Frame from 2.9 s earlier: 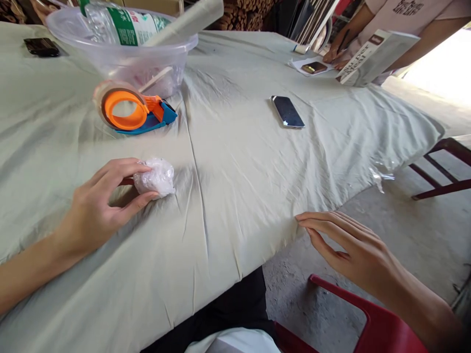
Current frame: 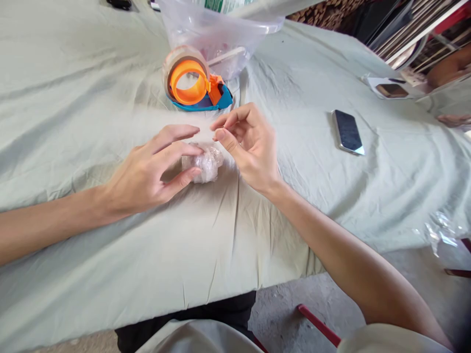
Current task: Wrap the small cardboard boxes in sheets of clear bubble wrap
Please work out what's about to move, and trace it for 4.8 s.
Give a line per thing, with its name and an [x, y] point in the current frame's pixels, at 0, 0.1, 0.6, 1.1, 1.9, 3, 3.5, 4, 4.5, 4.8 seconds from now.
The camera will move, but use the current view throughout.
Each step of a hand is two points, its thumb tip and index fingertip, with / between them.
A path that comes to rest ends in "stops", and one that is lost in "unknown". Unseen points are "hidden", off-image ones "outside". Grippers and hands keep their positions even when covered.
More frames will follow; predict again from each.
left hand: [195, 170]/[203, 159] [195, 169]/[202, 158] [197, 169]/[203, 153] [199, 167]/[204, 156] [199, 169]/[203, 155] [201, 171]/[210, 160] [201, 171]/[203, 166] [196, 169]/[197, 166] [199, 173]/[195, 165] [200, 172]/[196, 160]
right hand: [211, 129]/[229, 134] [210, 130]/[229, 133] [209, 132]/[227, 141] [206, 128]/[232, 118] [195, 142]/[211, 141] [194, 141]/[205, 140] [195, 157]/[203, 141] [192, 138]/[198, 139] [222, 136]/[211, 129] [211, 159]/[208, 158]

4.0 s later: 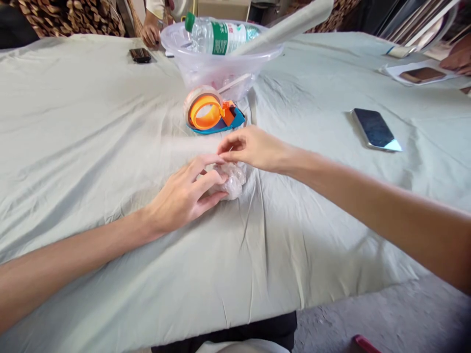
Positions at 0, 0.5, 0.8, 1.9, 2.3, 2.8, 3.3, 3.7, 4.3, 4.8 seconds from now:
clear bubble wrap sheet: [227, 180] [228, 182] [227, 183] [226, 180] [226, 180] [226, 180] [227, 177] [225, 175] [219, 172] [213, 170]
left hand: [220, 188]/[221, 186] [223, 191]/[219, 185] [224, 191]/[220, 180] [223, 192]/[230, 158] [223, 192]/[229, 156] [225, 193]/[227, 155] [209, 182]/[245, 164] [210, 187]/[243, 158] [218, 185]/[238, 162] [216, 175]/[220, 154]
right hand: [213, 161]/[219, 160] [244, 159]/[231, 152] [235, 179]/[232, 178] [235, 186]/[222, 169] [244, 177]/[234, 160] [240, 175]/[233, 175] [240, 181]/[227, 157] [239, 166]/[232, 168] [244, 159]/[243, 163] [249, 166]/[251, 174]

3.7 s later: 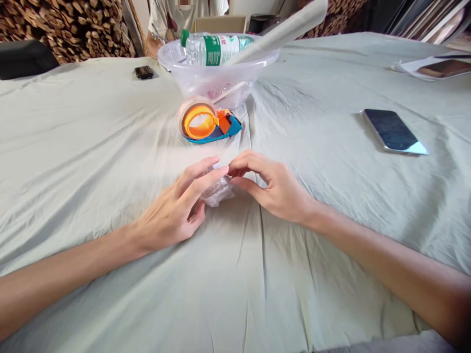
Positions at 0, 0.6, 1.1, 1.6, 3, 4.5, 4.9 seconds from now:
clear bubble wrap sheet: [215, 186] [209, 183] [201, 182] [205, 186] [207, 187] [202, 181] [204, 181]
small piece of clear tape: hidden hidden hidden hidden [219, 187] [242, 194] [238, 183]
left hand: [201, 199]/[231, 169] [210, 196]/[228, 173] [208, 186]/[210, 164] [201, 186]/[213, 179] [203, 187]/[213, 178] [187, 164]/[192, 163] [187, 161]/[193, 164]
right hand: [230, 177]/[223, 179] [235, 169]/[234, 174] [237, 178]/[238, 187] [214, 207]/[227, 193] [227, 185]/[222, 193] [256, 191]/[257, 208] [234, 180]/[260, 184]

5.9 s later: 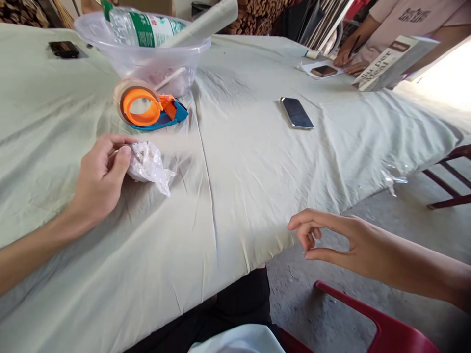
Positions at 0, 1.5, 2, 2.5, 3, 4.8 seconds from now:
small piece of clear tape: [305, 252] [287, 246] [269, 249] [193, 223] [198, 245] hidden
left hand: [129, 150]/[137, 146] [129, 150]/[138, 148] [129, 150]/[140, 147] [167, 202]/[175, 177] [206, 247]/[204, 221] [143, 186]/[162, 175]
right hand: [297, 248]/[288, 233] [299, 247]/[288, 232] [265, 242]/[260, 211] [203, 224]/[203, 191] [206, 240]/[213, 209] unknown

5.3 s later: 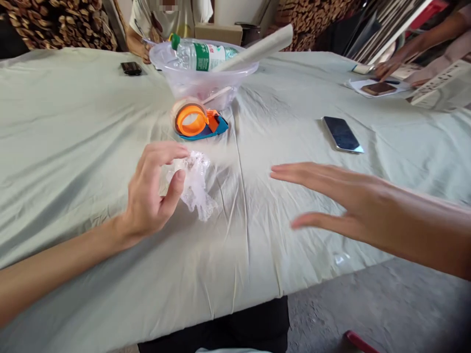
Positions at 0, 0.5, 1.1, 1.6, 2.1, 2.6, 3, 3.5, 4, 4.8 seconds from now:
clear bubble wrap sheet: [193, 182] [195, 184] [191, 180] [189, 175] [193, 172] [195, 179] [195, 180] [196, 180] [208, 181] [207, 184]
small gold cardboard box: hidden hidden hidden [194, 165] [194, 165] [194, 165] [194, 165] [206, 172] [233, 147] [255, 141]
left hand: [178, 171]/[195, 157] [189, 189]/[189, 174] [162, 173]/[177, 175] [159, 171]/[168, 166] [157, 175]/[171, 172] [176, 183]/[180, 160] [179, 185]/[189, 157] [178, 185]/[185, 160] [187, 206]/[193, 175] [179, 199]/[183, 160]
right hand: [291, 219]/[269, 176] [210, 200]/[204, 201] [226, 181]/[202, 185] [231, 180]/[205, 170] [236, 175]/[212, 160] [225, 177]/[203, 171] [216, 183]/[198, 156] [207, 185]/[206, 167] [225, 154]/[232, 150] [248, 151]/[245, 132]

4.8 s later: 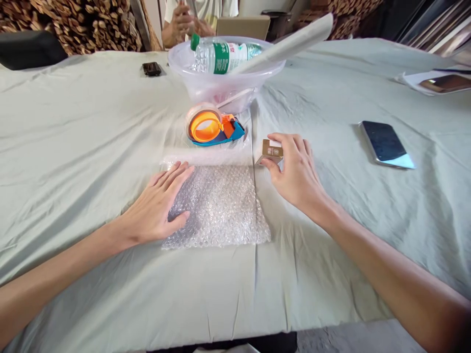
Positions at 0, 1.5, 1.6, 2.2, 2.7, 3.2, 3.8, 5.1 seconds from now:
clear bubble wrap sheet: [216, 196] [212, 210] stops
small gold cardboard box: [272, 152] [215, 193] [213, 191] [209, 188] stops
left hand: [188, 208]/[194, 169] [200, 218]/[200, 174] [200, 218]/[198, 170] [184, 207]/[193, 165] [184, 206]/[191, 159] [173, 196]/[181, 158] [178, 193]/[187, 178] [177, 198]/[184, 187]
right hand: [264, 162]/[262, 141] [216, 205]/[205, 183] [217, 203]/[207, 179] [219, 201]/[213, 173] [217, 200]/[215, 164] [217, 197]/[212, 172] [234, 180]/[234, 156] [221, 203]/[201, 183]

